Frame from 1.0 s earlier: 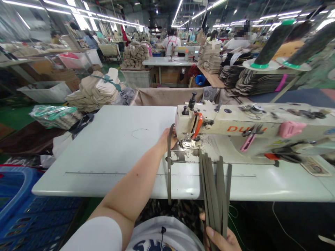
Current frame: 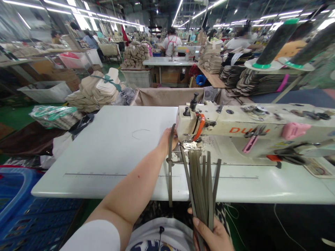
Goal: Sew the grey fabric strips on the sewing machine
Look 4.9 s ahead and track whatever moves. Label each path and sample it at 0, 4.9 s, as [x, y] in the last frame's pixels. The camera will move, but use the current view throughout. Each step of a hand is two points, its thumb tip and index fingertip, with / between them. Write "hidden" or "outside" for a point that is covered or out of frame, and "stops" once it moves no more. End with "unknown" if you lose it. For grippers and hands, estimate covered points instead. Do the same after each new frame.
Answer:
right hand: [195, 211]/[188, 212] [192, 202]/[193, 213]

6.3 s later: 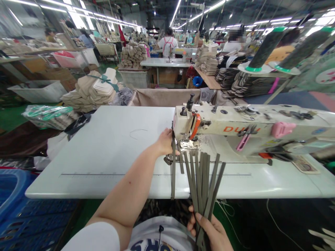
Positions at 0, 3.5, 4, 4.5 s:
long grey fabric strip: [174, 163] hidden [169, 157] hidden
right hand: [196, 209]/[190, 209] [196, 200]/[190, 204] stops

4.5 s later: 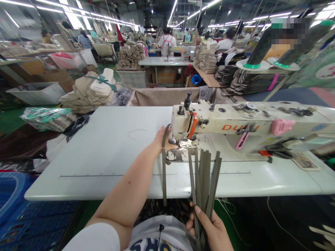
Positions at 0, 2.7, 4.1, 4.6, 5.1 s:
long grey fabric strip: hidden [170, 161] [171, 152] [166, 156] [161, 160]
grey fabric strip: hidden hidden [191, 179] [185, 179] [184, 174]
right hand: [195, 203]/[190, 207] [194, 200]/[191, 205] [195, 204]/[192, 212] [191, 204]/[191, 203] [190, 198]/[191, 201]

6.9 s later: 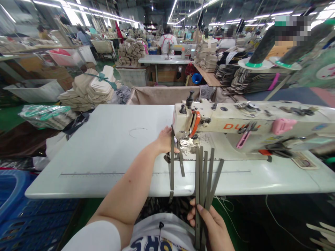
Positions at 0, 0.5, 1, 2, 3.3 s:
bunch of grey fabric strips: [204, 191] [207, 191] [207, 190] [198, 188] [199, 186]
long grey fabric strip: hidden [168, 153] [160, 160] [165, 163] [165, 163]
grey fabric strip: hidden hidden hidden [184, 177] [184, 170]
right hand: [198, 200]/[192, 204] [197, 201]/[193, 208] [197, 201]/[195, 209] [190, 203]/[189, 200] [188, 195]/[191, 200]

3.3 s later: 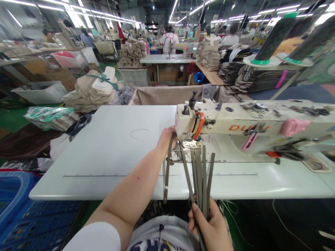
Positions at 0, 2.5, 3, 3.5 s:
bunch of grey fabric strips: [202, 190] [208, 195] [204, 193] [205, 190]
long grey fabric strip: [167, 165] [173, 153] [170, 156] [166, 160]
grey fabric strip: hidden [198, 183] [187, 179] [187, 172]
left hand: [176, 136]/[181, 138] [177, 143]/[177, 133] unknown
right hand: [191, 199]/[194, 204] [199, 208]/[197, 219] [195, 207]/[192, 200] [194, 200]/[193, 191]

